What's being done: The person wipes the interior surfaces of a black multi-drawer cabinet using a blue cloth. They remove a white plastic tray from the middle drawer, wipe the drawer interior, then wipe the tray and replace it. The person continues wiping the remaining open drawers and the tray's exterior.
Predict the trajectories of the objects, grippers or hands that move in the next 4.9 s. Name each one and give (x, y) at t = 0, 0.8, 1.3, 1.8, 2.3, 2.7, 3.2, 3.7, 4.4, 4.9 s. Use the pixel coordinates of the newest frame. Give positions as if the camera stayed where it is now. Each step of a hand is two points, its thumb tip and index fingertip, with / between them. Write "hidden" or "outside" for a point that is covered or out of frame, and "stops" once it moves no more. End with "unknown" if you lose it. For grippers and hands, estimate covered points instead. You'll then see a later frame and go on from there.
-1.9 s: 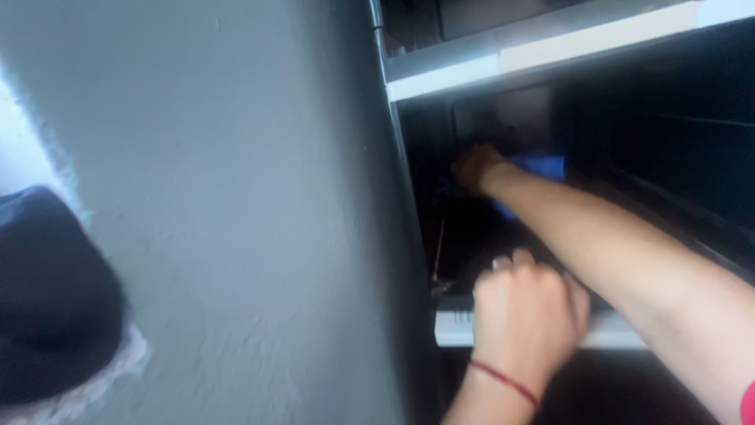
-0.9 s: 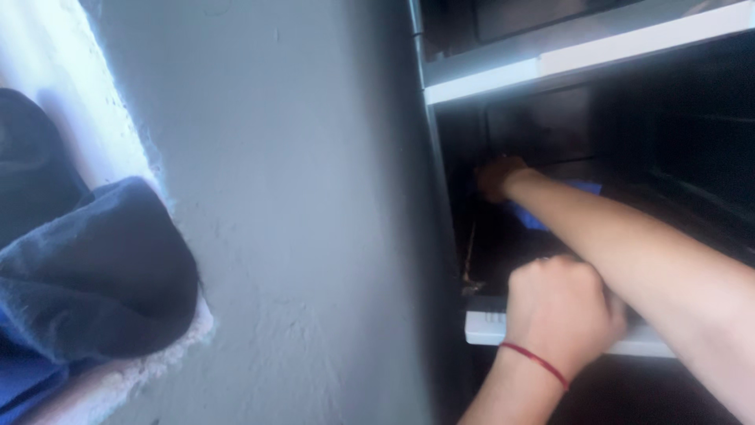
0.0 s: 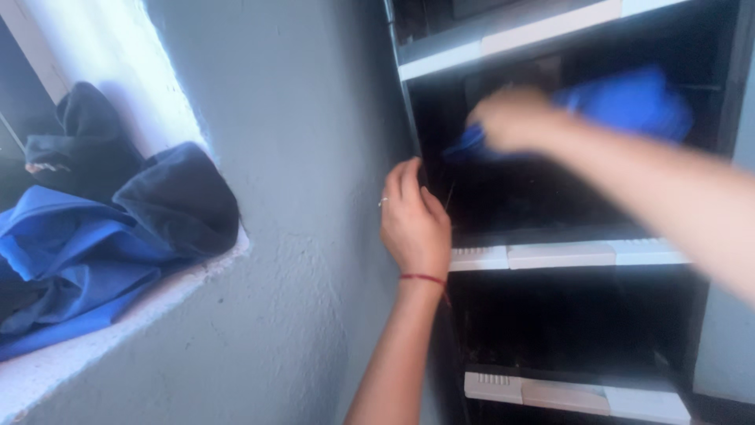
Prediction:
blue cloth bag with white lettering: (596, 109) (571, 214) (571, 185) (600, 132) (657, 177) (576, 197) (561, 235) (564, 249) (655, 323) (637, 212)
left hand: (422, 190)/(413, 159) (509, 190)/(482, 153) (493, 138)/(474, 110) (535, 151)/(492, 162) (571, 195)/(527, 172) (596, 125)/(552, 102) (584, 243)/(540, 209) (534, 264)/(547, 217) (586, 375)/(570, 307) (552, 285)/(523, 221)
right hand: (493, 136)/(477, 134) (513, 221)/(519, 184) (511, 167)/(505, 151) (531, 188)/(531, 189) (552, 203)/(563, 202) (552, 162)/(544, 151) (558, 277)/(552, 227) (575, 278)/(561, 218) (640, 349)/(596, 287) (705, 237)/(688, 216)

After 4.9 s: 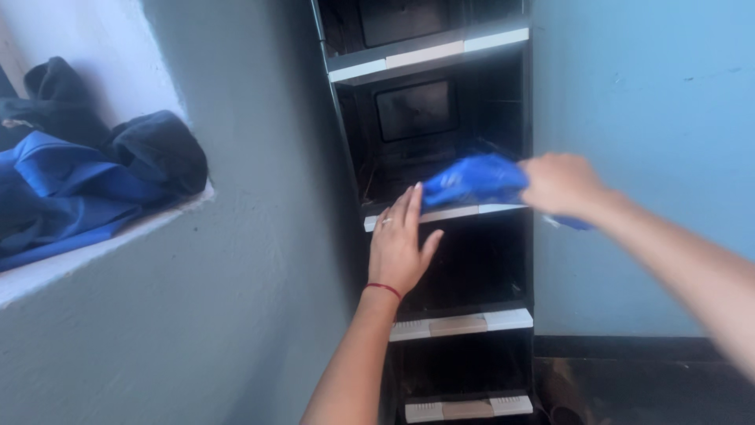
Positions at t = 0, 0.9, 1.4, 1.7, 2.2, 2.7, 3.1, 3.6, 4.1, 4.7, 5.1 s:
blue cloth bag with white lettering: (493, 183) (461, 156) (577, 171) (609, 294) (455, 254) (486, 303) (449, 286) (454, 306) stops
left hand: (440, 232)/(418, 187) (485, 216)/(456, 197) (476, 225)/(457, 191) (472, 314)/(472, 289) (428, 307)/(409, 267) (461, 331)/(464, 298) (435, 309)/(432, 284) (450, 327)/(447, 287) (447, 325)/(453, 302) (461, 322)/(449, 284) (456, 335)/(446, 291)
right hand: (528, 195)/(522, 184) (470, 157)/(464, 151) (546, 179)/(526, 180) (587, 294)/(557, 284) (494, 268)/(445, 240) (495, 326)/(467, 309) (465, 305)/(443, 269) (445, 326)/(456, 287) (487, 330)/(468, 301) (487, 312)/(474, 279) (489, 311)/(479, 287)

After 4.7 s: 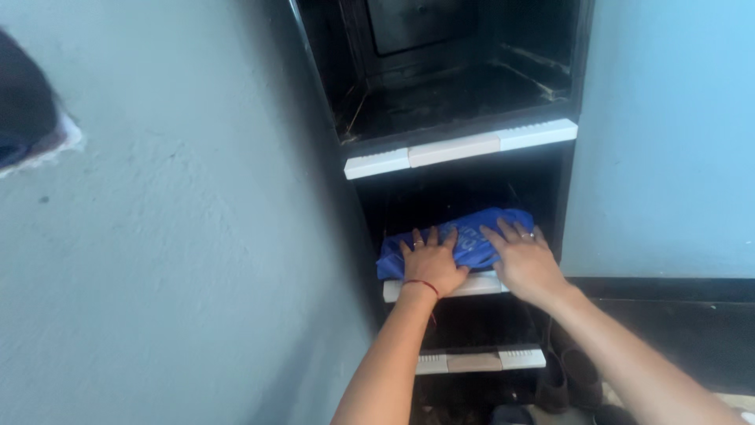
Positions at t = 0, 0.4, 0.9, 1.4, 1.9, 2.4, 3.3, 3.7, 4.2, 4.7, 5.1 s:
blue cloth bag with white lettering: (462, 243) (462, 244) (465, 250) (475, 232) (481, 216) (467, 203) (486, 200) (477, 218) (476, 215) (472, 220) (497, 229)
left hand: (466, 268)/(453, 224) (460, 282)/(449, 231) (440, 254)/(451, 243) (442, 248)/(426, 207) (466, 243)/(450, 227) (467, 241)/(452, 224) (472, 238)/(456, 218) (455, 234)/(449, 242) (458, 238)/(448, 245) (458, 240)/(452, 250) (412, 217)/(413, 214)
right hand: (498, 257)/(483, 218) (500, 255)/(489, 227) (493, 261)/(494, 229) (454, 248)/(440, 215) (449, 166)/(451, 164) (437, 166)/(440, 162) (419, 188)/(418, 180) (431, 173)/(434, 168) (433, 179)/(436, 171) (406, 233)/(405, 224) (460, 163)/(469, 156)

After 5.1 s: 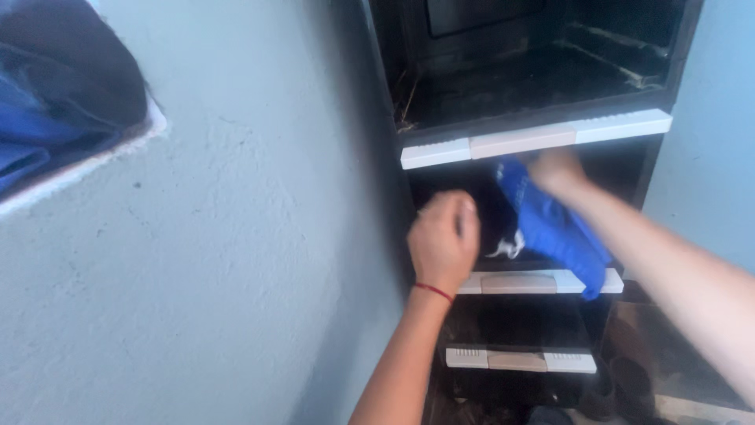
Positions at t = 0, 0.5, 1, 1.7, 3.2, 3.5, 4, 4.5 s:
blue cloth bag with white lettering: (552, 227) (504, 224) (473, 216) (493, 247) (471, 217) (482, 218) (551, 164) (527, 215)
left hand: (468, 208)/(469, 206) (506, 252)/(496, 258) (487, 226)/(477, 239) (439, 215)/(439, 208) (514, 237)/(505, 244) (522, 237)/(509, 248) (537, 254)/(510, 229) (532, 263)/(513, 246)
right hand: (515, 151)/(525, 144) (474, 209)/(489, 191) (458, 174)/(466, 163) (444, 226)/(442, 210) (441, 161)/(433, 156) (447, 171)/(433, 171) (480, 173)/(467, 180) (446, 224)/(425, 228)

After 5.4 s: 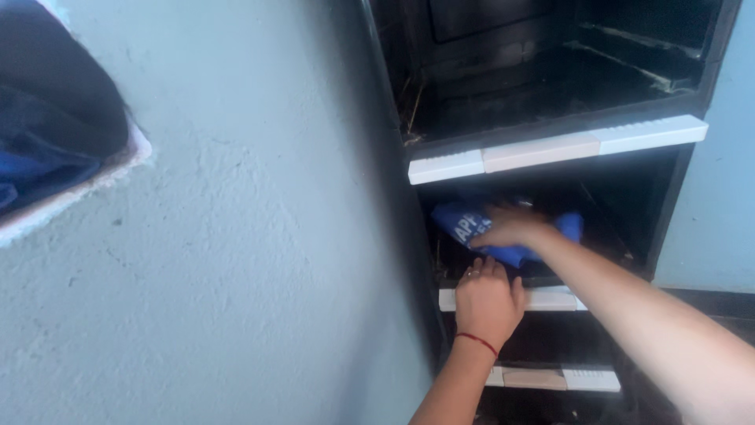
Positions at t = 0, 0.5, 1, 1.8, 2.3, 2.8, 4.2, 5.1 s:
blue cloth bag with white lettering: (501, 234) (534, 196) (532, 210) (533, 240) (570, 258) (591, 258) (538, 276) (569, 231)
left hand: (516, 279)/(498, 269) (553, 300)/(538, 291) (509, 293)/(485, 256) (456, 282)/(463, 278) (488, 268)/(472, 250) (463, 255)/(457, 241) (581, 273)/(534, 214) (576, 172)/(559, 162)
right hand: (467, 247)/(486, 204) (464, 251)/(466, 246) (513, 199)/(515, 156) (561, 252)/(526, 227) (538, 295)/(497, 269) (544, 276)/(506, 246) (585, 254)/(583, 244) (575, 288)/(585, 262)

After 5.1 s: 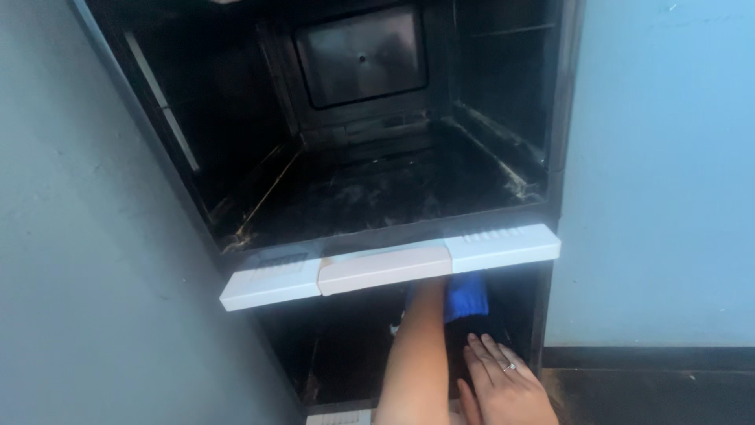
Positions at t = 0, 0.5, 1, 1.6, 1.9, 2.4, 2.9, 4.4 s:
blue cloth bag with white lettering: (460, 297) (445, 311) (429, 317) (455, 347) (460, 333) (406, 374) (425, 357) (453, 345)
left hand: (460, 235)/(444, 224) (449, 297)/(446, 298) (410, 273)/(359, 257) (481, 314)/(451, 278) (490, 307)/(462, 269) (466, 380)/(485, 359) (438, 299)/(421, 253) (453, 262)/(455, 238)
right hand: (466, 381)/(473, 348) (486, 413)/(489, 407) (542, 377)/(576, 330) (497, 424)/(492, 389) outside/(488, 389) outside outside/(496, 384) (485, 424)/(492, 366)

